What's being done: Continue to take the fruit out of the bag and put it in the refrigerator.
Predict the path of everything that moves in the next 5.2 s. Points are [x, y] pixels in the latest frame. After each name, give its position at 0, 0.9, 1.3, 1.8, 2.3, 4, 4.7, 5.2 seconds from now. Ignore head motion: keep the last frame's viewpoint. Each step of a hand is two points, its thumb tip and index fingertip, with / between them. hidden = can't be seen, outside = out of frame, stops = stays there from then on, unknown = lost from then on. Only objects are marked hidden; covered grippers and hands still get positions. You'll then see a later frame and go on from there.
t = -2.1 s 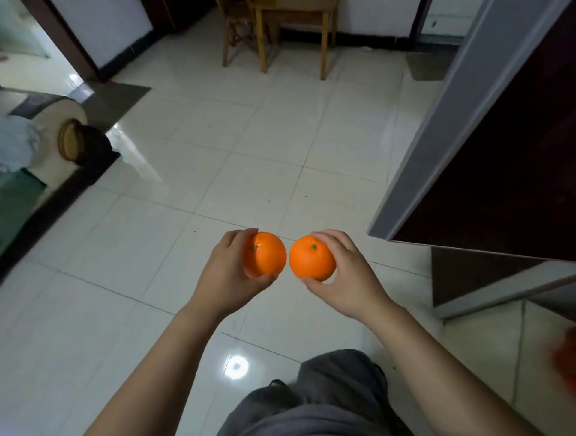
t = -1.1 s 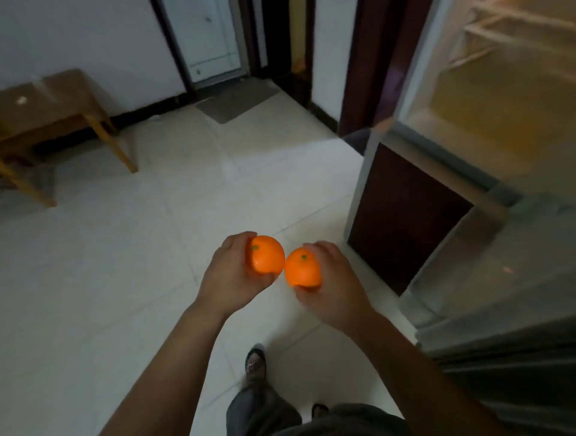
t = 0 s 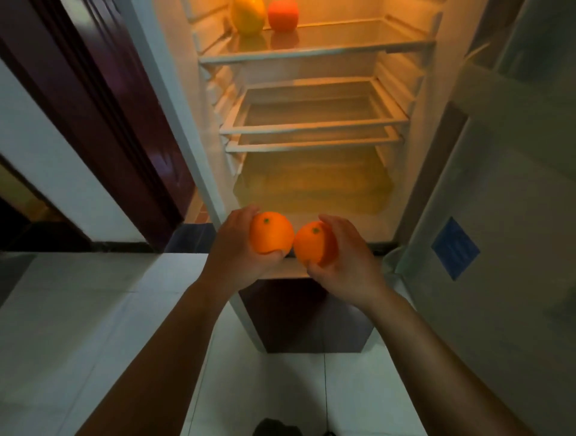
orange: [271, 235] [255, 12] outside outside [246, 6] [243, 5] outside hidden
orange: [316, 244] [287, 4] outside outside [283, 1] outside outside hidden
left hand: [285, 251]/[263, 202] [273, 26]/outside outside outside [261, 13]/outside outside [281, 69]/[282, 49] [317, 252]/[341, 233]
right hand: [307, 262]/[321, 214] [297, 32]/outside outside outside [279, 13]/outside [276, 7]/outside [297, 75]/[314, 58] [324, 280]/[363, 263]

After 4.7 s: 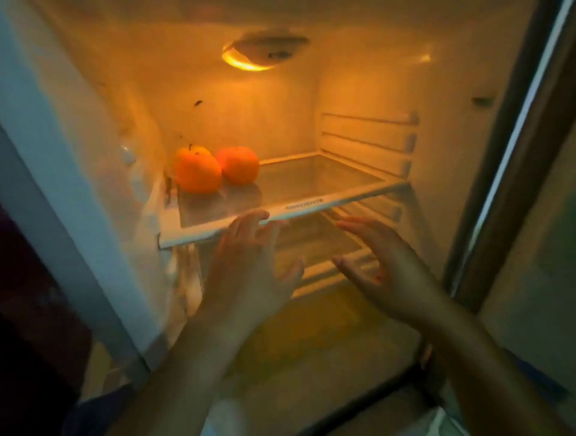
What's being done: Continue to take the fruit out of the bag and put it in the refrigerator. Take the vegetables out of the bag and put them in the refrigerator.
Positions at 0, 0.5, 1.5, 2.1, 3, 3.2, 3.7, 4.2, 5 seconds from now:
left hand: [305, 254]/[288, 223] outside unknown
right hand: [332, 259]/[332, 228] outside unknown

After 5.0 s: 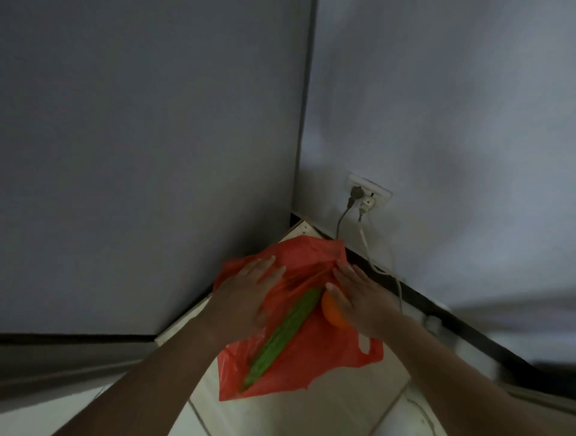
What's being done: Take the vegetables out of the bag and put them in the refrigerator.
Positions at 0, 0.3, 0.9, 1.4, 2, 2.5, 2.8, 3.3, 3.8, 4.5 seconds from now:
orange: [337, 308] [337, 308] [337, 308] [337, 308] [344, 331] [333, 301] [287, 316] [245, 340] [237, 297] [231, 287]
red plastic bag: [292, 319] [296, 317] [310, 310] [304, 311] [304, 311] [304, 311] [304, 311] [299, 319] [292, 323] [294, 307]
left hand: [269, 308]/[285, 262] [304, 293]/[322, 251] [303, 276]/[299, 234] [281, 315]/[281, 278] [310, 344]/[313, 309] [314, 288]/[313, 284] [305, 320]/[274, 283] [263, 364]/[252, 303] [256, 321]/[236, 265] [252, 309]/[234, 256]
right hand: [327, 286]/[331, 264] [343, 303]/[341, 275] [347, 267]/[335, 247] [338, 333]/[336, 298] [343, 349]/[345, 300] [342, 326]/[349, 278] [329, 341]/[332, 287] [287, 289]/[280, 259] [282, 264]/[277, 245] [288, 261]/[284, 238]

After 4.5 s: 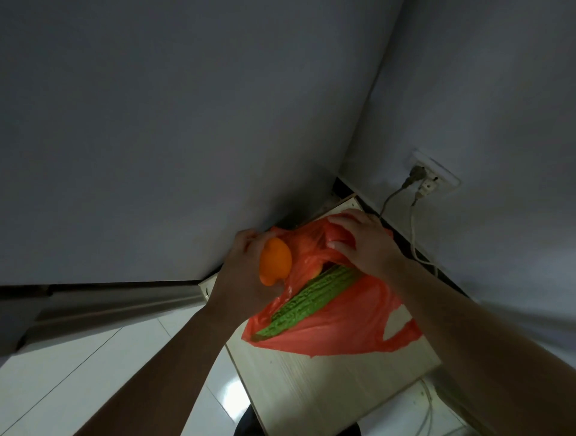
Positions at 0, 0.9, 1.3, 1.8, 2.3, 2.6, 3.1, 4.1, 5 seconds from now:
orange: [272, 261] [280, 262] [263, 263] [228, 295] [210, 305] [196, 315] [211, 354] [223, 314] [199, 336]
red plastic bag: [328, 288] [331, 302] [327, 309] [323, 299] [321, 299] [355, 323] [358, 323] [315, 317] [321, 318]
long green bitter gourd: [309, 300] [309, 300] [309, 300] [299, 313] [303, 312] [321, 326] [323, 325] [289, 328] [289, 328]
left hand: [289, 287]/[279, 232] [298, 286]/[286, 234] [278, 286]/[266, 233] [245, 316]/[230, 265] [229, 332]/[214, 276] [218, 346]/[203, 276] [229, 385]/[230, 316] [233, 337]/[236, 287] [213, 360]/[208, 305]
right hand: [330, 242]/[329, 217] [342, 260]/[336, 236] [348, 266]/[345, 242] [281, 349]/[275, 329] [294, 354]/[279, 315] [275, 350]/[285, 294] [291, 331]/[283, 293] [273, 275]/[277, 252] [269, 340]/[254, 318]

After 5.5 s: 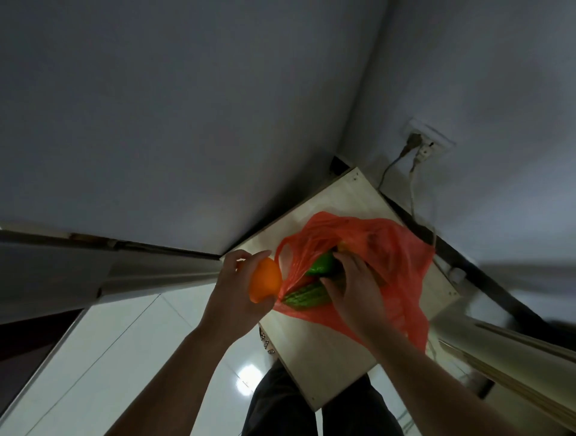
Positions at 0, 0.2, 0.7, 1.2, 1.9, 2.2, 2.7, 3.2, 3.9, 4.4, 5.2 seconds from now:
orange: [262, 280] [265, 277] [262, 279] [282, 278] [272, 282] [272, 391] outside hidden hidden hidden outside
green bell pepper: [322, 264] [321, 266] [331, 265] [347, 280] [364, 289] [426, 360] outside hidden hidden hidden hidden
left hand: [277, 299]/[269, 252] [281, 298]/[273, 251] [278, 302]/[272, 256] [296, 301]/[294, 254] [297, 329]/[282, 243] outside/[251, 391] unknown
right hand: [323, 277]/[333, 253] [305, 272]/[329, 244] [309, 271]/[335, 240] [335, 297]/[358, 263] [352, 336]/[392, 261] outside/[480, 314] unknown

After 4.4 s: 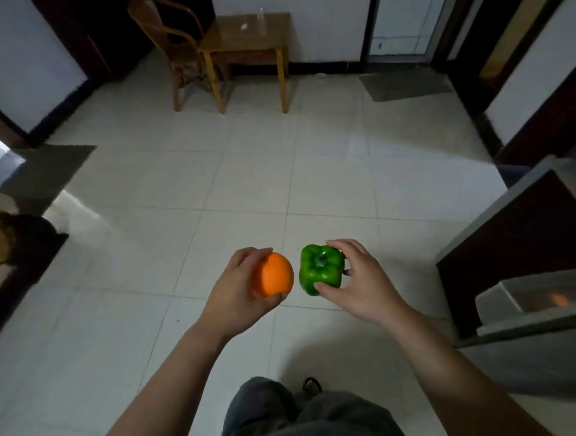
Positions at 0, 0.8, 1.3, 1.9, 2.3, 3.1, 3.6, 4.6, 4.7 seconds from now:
orange: [271, 275] [434, 157] [559, 139] outside outside outside outside outside outside
green bell pepper: [321, 269] [471, 156] outside outside outside outside outside outside outside
left hand: [288, 296]/[273, 246] [436, 156]/[457, 127] [567, 131]/outside outside outside outside outside outside outside
right hand: [315, 283]/[323, 241] [455, 159]/[496, 143] outside outside outside outside outside outside outside

